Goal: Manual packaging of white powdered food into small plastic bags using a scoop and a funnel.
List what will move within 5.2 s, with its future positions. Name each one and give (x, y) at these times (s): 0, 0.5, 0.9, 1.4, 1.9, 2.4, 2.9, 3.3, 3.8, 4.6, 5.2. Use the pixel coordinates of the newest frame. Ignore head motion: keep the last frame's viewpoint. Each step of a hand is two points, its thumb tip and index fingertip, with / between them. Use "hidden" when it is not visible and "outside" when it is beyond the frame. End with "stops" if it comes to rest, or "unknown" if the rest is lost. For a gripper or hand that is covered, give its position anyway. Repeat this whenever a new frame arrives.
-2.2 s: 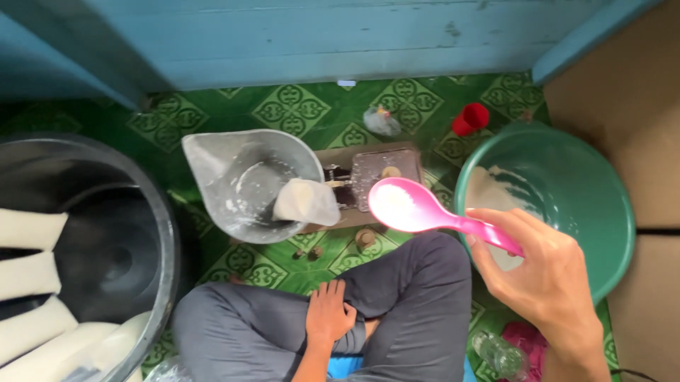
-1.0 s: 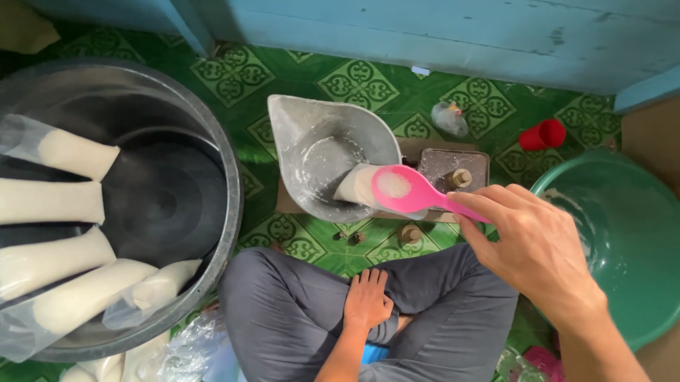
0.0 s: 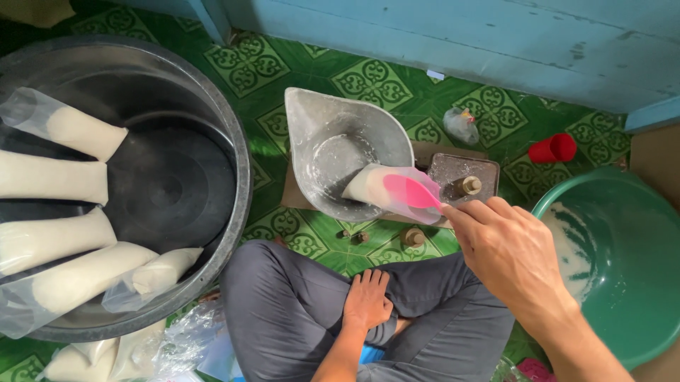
pink plastic scoop: (427, 197) (491, 202) (595, 222) (600, 289) (554, 288) (549, 274) stops
small clear bag of white powder: (380, 188) (380, 188) (380, 188) (380, 188) (380, 188) (380, 188) (380, 188) (380, 188) (383, 190) (378, 179) (305, 312)
left hand: (382, 297)/(381, 278) (383, 297)/(383, 275) (385, 297)/(384, 275) (389, 299)/(387, 275) (391, 302)/(390, 276) (390, 301)/(387, 276) (387, 300)/(387, 279) (385, 302)/(383, 279) (381, 301)/(381, 282) (378, 302)/(376, 287) (310, 368)/outside
right hand: (459, 222)/(447, 202) (549, 238)/(543, 222) (634, 269)/(662, 245) (630, 324)/(639, 308) (592, 298)/(585, 300) (577, 275)/(591, 271) (527, 249)/(550, 233) (447, 201)/(460, 173) (417, 178)/(415, 170) (375, 173)/(372, 164) outside/(246, 372)

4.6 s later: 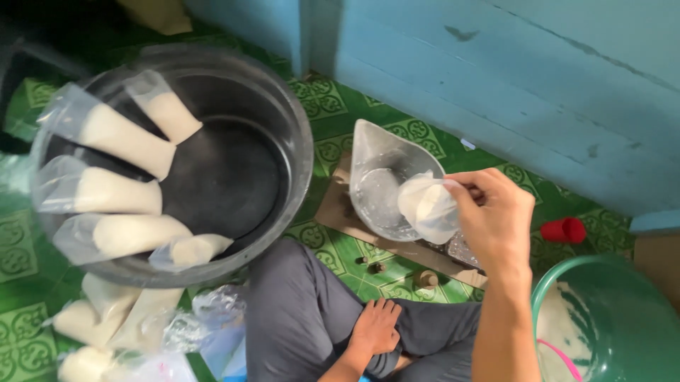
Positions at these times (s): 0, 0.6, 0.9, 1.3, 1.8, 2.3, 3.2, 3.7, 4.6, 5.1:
small clear bag of white powder: (429, 206) (347, 306) (314, 324) (303, 315) (306, 312) (299, 315) (300, 319) (296, 330) stops
left hand: (391, 329)/(392, 314) (349, 347)/(293, 339) (319, 346)/(257, 307) (298, 328)/(276, 302) (296, 324)/(268, 299) (292, 322)/(271, 299) (294, 331)/(270, 303) (298, 332)/(260, 304) (292, 335)/(272, 305) (288, 329)/(270, 305)
right hand: (451, 186)/(451, 179) (345, 308)/(344, 299) (291, 342)/(288, 339) (284, 332)/(280, 328) (320, 299)/(292, 272) (316, 317)/(271, 283) (292, 357)/(283, 304) (280, 348)/(266, 333) (280, 351)/(271, 339) (274, 346)/(270, 335)

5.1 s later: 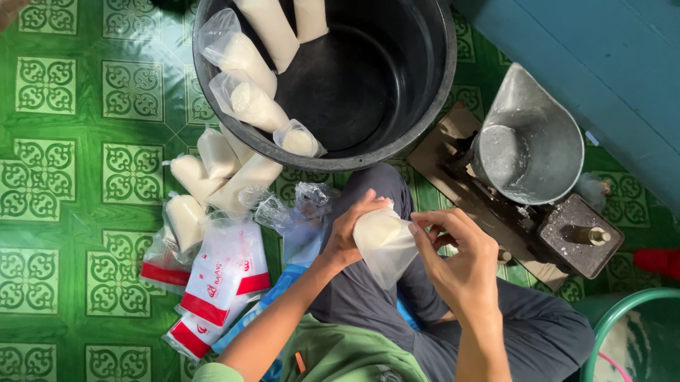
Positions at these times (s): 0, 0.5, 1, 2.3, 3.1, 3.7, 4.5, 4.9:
small clear bag of white powder: (385, 242) (385, 242) (384, 240) (669, 203) (636, 182) (626, 188) (619, 191) (617, 189)
left hand: (388, 236)/(384, 205) (390, 241)/(383, 203) (394, 236)/(380, 195) (631, 183)/(632, 176) (625, 167)/(628, 163) (609, 175)/(617, 171) (601, 186)/(606, 175) (606, 189)/(606, 168)
right hand: (413, 232)/(412, 221) (410, 232)/(409, 221) (412, 219)/(407, 216) outside (664, 180)/(672, 171) (646, 182)/(654, 173) (638, 191)/(644, 182) (630, 201)/(653, 175)

